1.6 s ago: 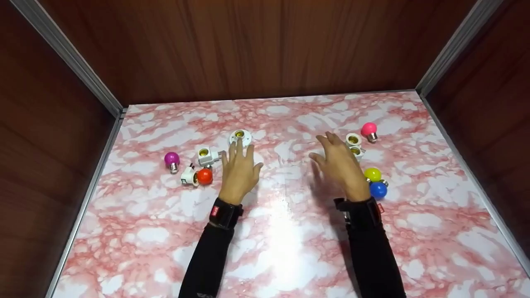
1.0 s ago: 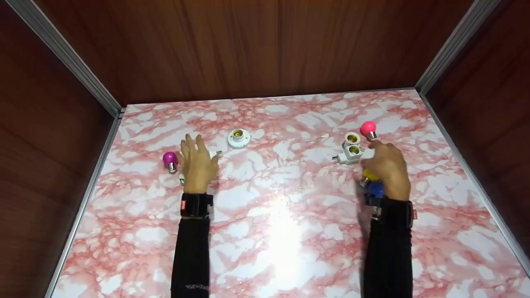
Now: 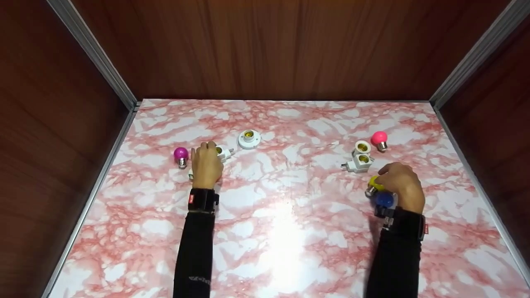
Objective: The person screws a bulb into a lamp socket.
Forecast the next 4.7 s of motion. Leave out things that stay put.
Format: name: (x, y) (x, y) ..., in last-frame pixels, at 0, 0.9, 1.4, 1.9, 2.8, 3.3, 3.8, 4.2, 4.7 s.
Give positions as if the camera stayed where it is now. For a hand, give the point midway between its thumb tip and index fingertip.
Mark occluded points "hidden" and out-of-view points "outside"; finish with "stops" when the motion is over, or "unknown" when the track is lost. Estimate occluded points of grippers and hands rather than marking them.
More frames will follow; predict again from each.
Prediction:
white plug-in lamp socket with red switch: (221, 154) (252, 140) (274, 152) (283, 155) (287, 159) stops
yellow bulb: (376, 183) (363, 151) (329, 147) (314, 150) (308, 156) stops
left hand: (220, 150) (260, 138) (282, 148) (292, 152) (297, 156) stops
right hand: (382, 176) (367, 144) (336, 142) (319, 147) (312, 155) (312, 152) stops

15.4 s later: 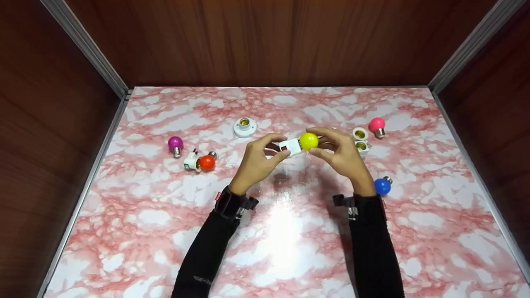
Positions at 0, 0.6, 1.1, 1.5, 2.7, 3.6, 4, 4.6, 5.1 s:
white plug-in lamp socket with red switch: (291, 147) (292, 152) (295, 160) (304, 167) (325, 187) stops
yellow bulb: (309, 141) (308, 144) (309, 152) (316, 161) (328, 177) stops
blue bulb: (382, 186) (382, 186) (382, 186) (382, 186) (379, 185) (381, 185) (389, 166) (396, 143) (397, 141)
left hand: (292, 143) (294, 149) (300, 156) (310, 165) (326, 184) (294, 151) (261, 128) (252, 125) (254, 127)
right hand: (313, 137) (314, 139) (315, 146) (353, 147) (384, 176) (384, 174) (392, 157) (400, 138) (396, 136)

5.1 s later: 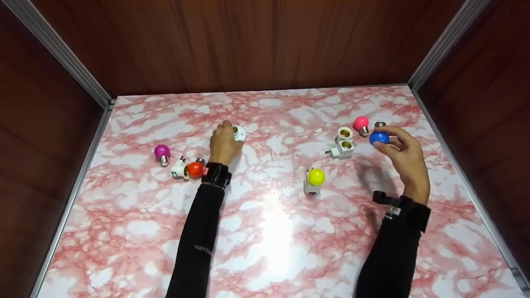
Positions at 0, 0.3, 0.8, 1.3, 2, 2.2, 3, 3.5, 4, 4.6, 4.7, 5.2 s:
blue bulb: (378, 138) (370, 136) (342, 136) (315, 138) (312, 137) (310, 137) (298, 139) (294, 139) (293, 140) (293, 138) (292, 139) (288, 135)
round white lamp socket: (238, 133) (238, 129) (243, 130) (256, 135) (258, 137) (256, 138) (265, 137) (267, 139) (270, 140) (269, 140) (268, 140) (263, 137)
left hand: (241, 131) (243, 127) (249, 126) (265, 132) (266, 136) (266, 136) (268, 131) (272, 133) (274, 134) (276, 136) (276, 136) (269, 132)
right hand: (379, 133) (368, 132) (342, 131) (321, 135) (318, 135) (316, 135) (305, 137) (301, 138) (300, 139) (299, 132) (299, 130) (294, 132)

